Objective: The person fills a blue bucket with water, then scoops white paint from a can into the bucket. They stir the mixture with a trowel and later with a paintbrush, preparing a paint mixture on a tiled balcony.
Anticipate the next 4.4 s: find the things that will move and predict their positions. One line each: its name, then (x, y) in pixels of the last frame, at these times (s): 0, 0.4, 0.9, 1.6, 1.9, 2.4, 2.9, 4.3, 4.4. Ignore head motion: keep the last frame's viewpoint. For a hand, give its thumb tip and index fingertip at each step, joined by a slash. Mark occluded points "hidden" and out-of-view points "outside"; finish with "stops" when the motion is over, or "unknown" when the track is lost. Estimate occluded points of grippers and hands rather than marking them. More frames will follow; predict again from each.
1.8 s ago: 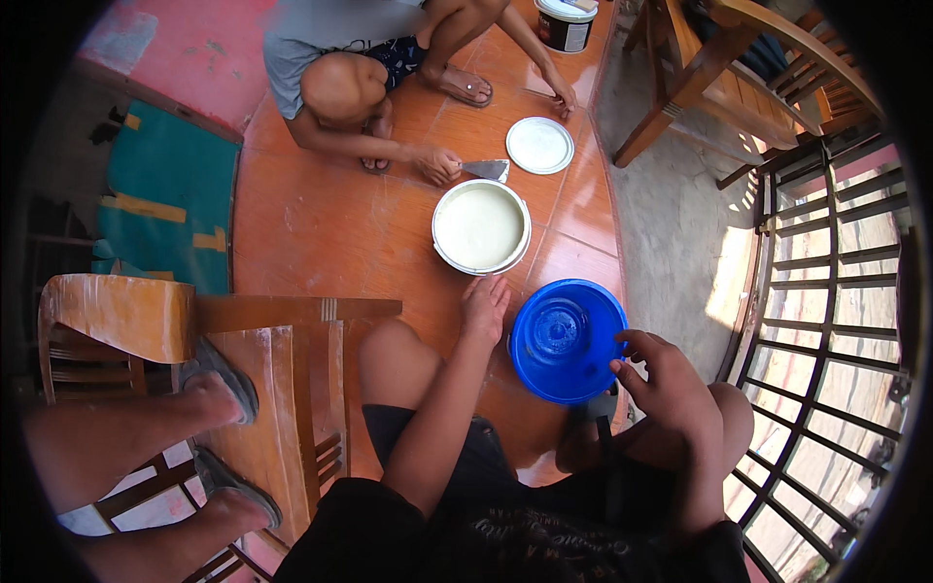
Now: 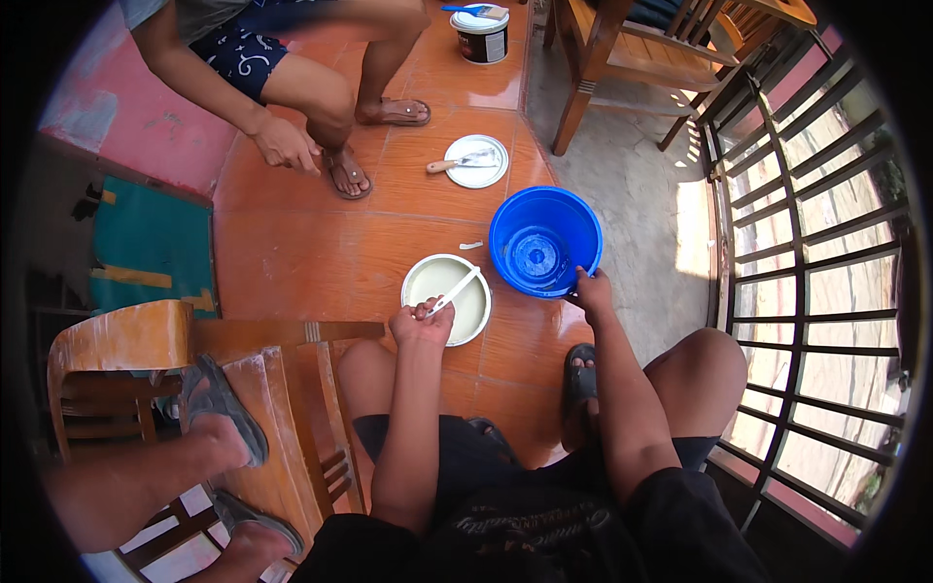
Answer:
open can of white paint with white handle: (446, 299) (446, 309) (446, 311) (450, 312) (466, 329) (504, 354) (513, 364) (565, 376) (578, 374)
left hand: (415, 304)/(413, 309) (420, 312)/(431, 309) (437, 321)/(428, 316) (461, 314)/(453, 326) (480, 328)/(474, 342) (528, 360)/(521, 372) (545, 373)/(535, 381) (565, 384)/(554, 399) (576, 383)/(565, 397)
right hand: (581, 265)/(580, 267) (568, 312)/(564, 317) (481, 326)/(488, 327) (480, 332)/(489, 334) (501, 346)/(509, 349) (544, 370)/(546, 371) (568, 382)/(572, 381) (585, 274)/(582, 280) (576, 260)/(579, 253)

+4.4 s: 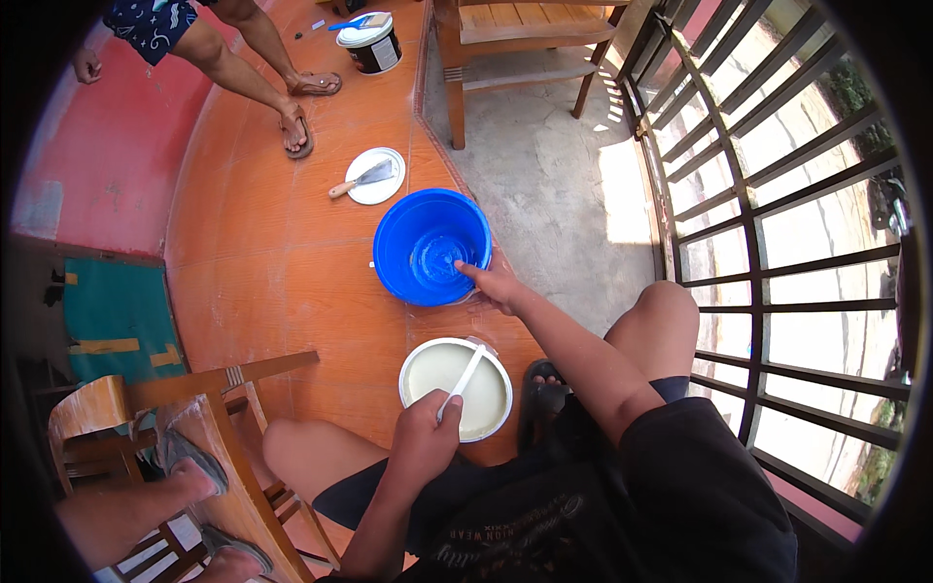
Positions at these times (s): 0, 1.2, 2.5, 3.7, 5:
blue plastic bucket: (432, 248) (565, 202) stops
open can of white paint with white handle: (455, 389) (585, 287) (611, 286) (606, 251) (612, 236)
left hand: (457, 397)/(454, 411) (591, 286)/(569, 305) (674, 281)/(653, 282) (648, 228)/(632, 235) (652, 228)/(641, 225)
right hand: (473, 259)/(484, 249) (625, 212)/(601, 222) (620, 314)/(600, 310) (631, 314)/(615, 314) (651, 300)/(618, 300)

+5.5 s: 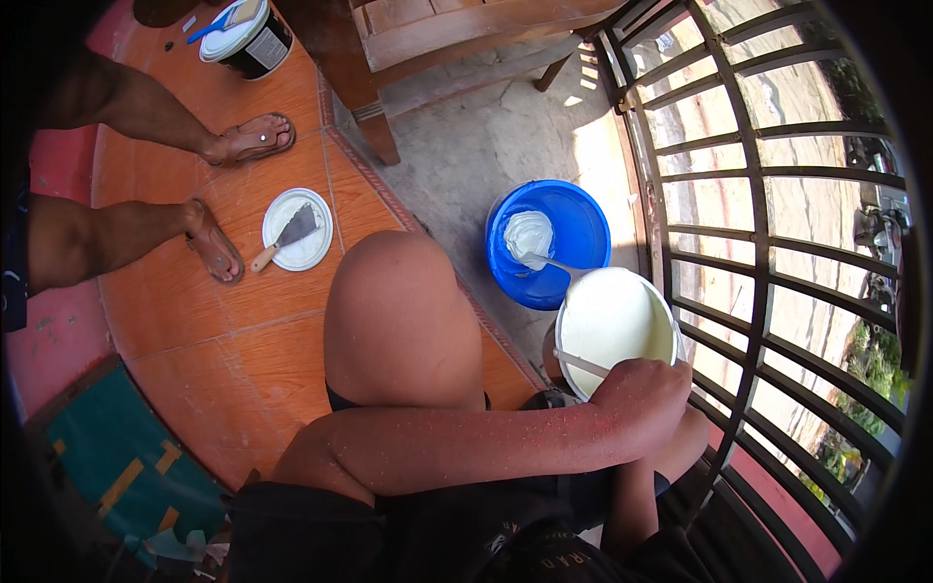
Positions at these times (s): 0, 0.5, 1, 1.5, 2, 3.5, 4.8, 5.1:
open can of white paint with white handle: (614, 334) (615, 345) (620, 354) (617, 355) (609, 359) (591, 352) (561, 378) (557, 374)
left hand: (678, 398)/(661, 392) (679, 409)/(664, 405) (691, 420)/(674, 418) (687, 419)/(669, 418) (674, 420)/(656, 420) (666, 425)/(660, 425) (605, 448)/(605, 446) (599, 445)/(600, 440)
right hand: (637, 369)/(602, 366) (637, 383)/(601, 378) (629, 381)/(592, 377) (633, 375)/(595, 370) (650, 360)/(611, 356) (617, 261)/(589, 316) (585, 277)/(593, 274) (592, 269)/(587, 247)

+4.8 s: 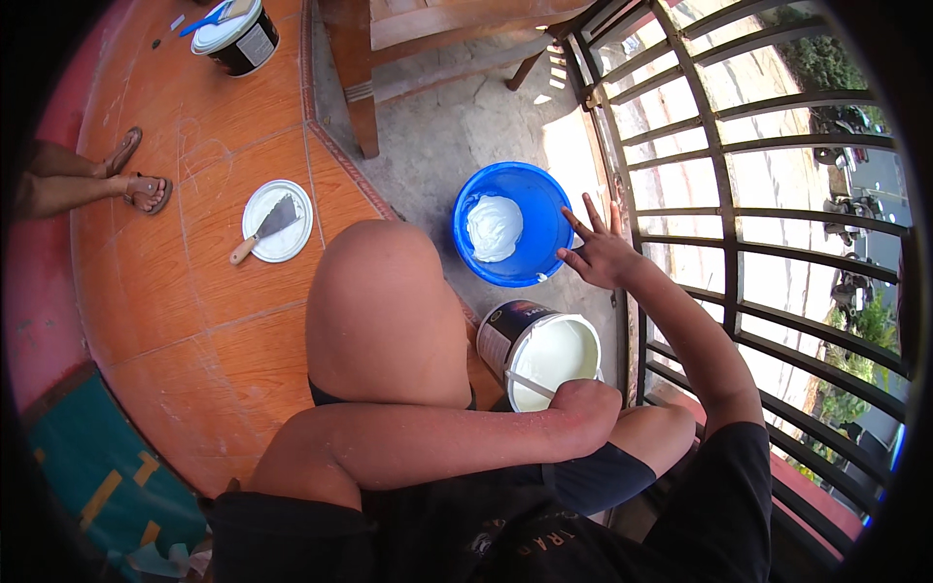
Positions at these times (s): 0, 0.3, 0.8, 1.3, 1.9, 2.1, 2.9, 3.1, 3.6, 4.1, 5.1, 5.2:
open can of white paint with white handle: (542, 354) (538, 350) (535, 350) (538, 352) (528, 373) (514, 388) (433, 378) (401, 349) (374, 324) (366, 323) stops
left hand: (594, 416)/(593, 416) (588, 414)/(588, 411) (579, 411)/(579, 408) (573, 409)/(567, 406) (563, 406)/(542, 413) (548, 415)/(528, 421) (402, 380)/(410, 396) (378, 345)/(385, 361) (339, 321)/(347, 331) (301, 338)/(287, 332) (473, 250)/(474, 253) (475, 250)/(475, 254)
right hand: (560, 255)/(566, 256) (566, 247)/(559, 229) (585, 286)/(564, 259) (586, 300)/(568, 283) (566, 291)/(550, 239) (559, 301)/(532, 253) (565, 247)/(550, 232) (588, 228)/(567, 222) (606, 219)/(594, 226) (619, 214)/(616, 227) (518, 337)/(526, 309) (527, 336)/(542, 301)

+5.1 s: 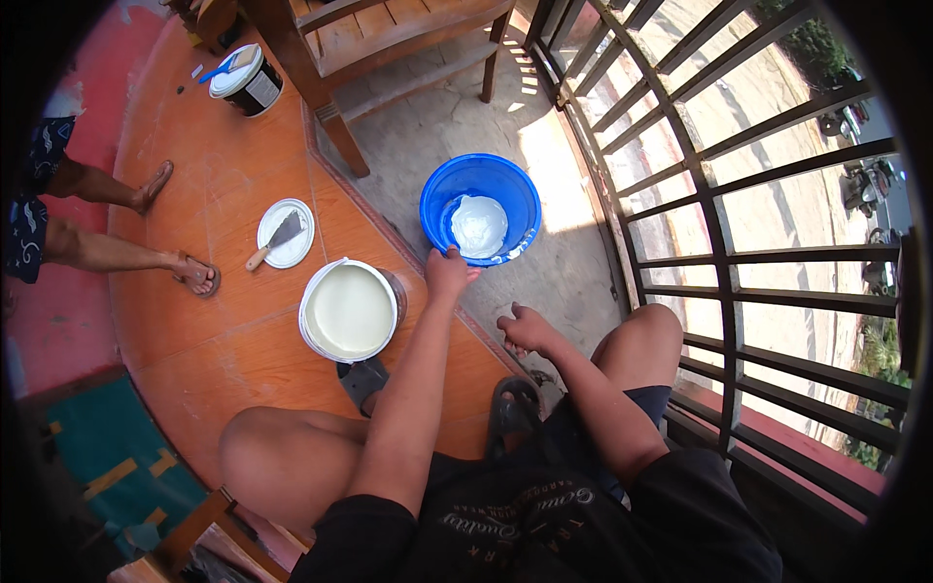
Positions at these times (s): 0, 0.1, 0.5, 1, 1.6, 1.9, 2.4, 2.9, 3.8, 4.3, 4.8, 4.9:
left hand: (453, 245)/(456, 249) (455, 245)/(458, 250) (459, 244)/(463, 254) (463, 241)/(471, 255) (464, 241)/(471, 257) (464, 240)/(471, 253) (448, 229)/(448, 239) (447, 226)/(449, 240) (449, 226)/(443, 230) (457, 236)/(454, 231) (418, 205)/(420, 207) (413, 200)/(416, 200)
right hand: (503, 326)/(516, 303) (509, 323)/(528, 292) (500, 296)/(496, 241) (492, 312)/(492, 263) (495, 323)/(490, 308) (511, 269)/(496, 245) (465, 289)/(489, 237) (462, 331)/(464, 281) (465, 300)/(478, 264) (576, 268)/(576, 259) (575, 171)/(567, 177) (573, 169)/(564, 172)

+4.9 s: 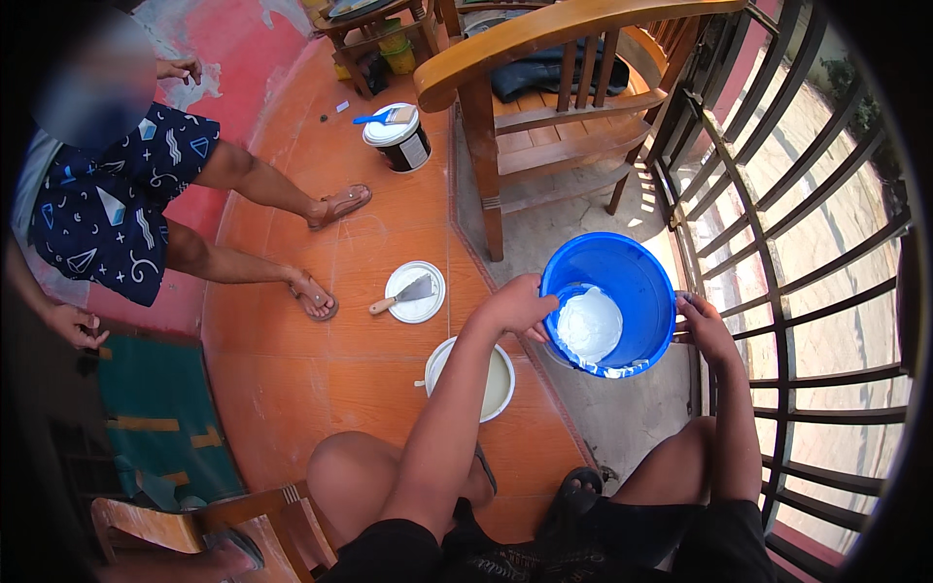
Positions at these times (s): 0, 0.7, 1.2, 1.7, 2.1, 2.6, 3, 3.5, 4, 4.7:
blue plastic bucket: (606, 305) outside hidden hidden hidden hidden hidden hidden hidden hidden
left hand: (557, 302)/(555, 301) outside/(316, 576) unknown
right hand: (681, 296)/(672, 297) (841, 528)/(836, 520) unknown

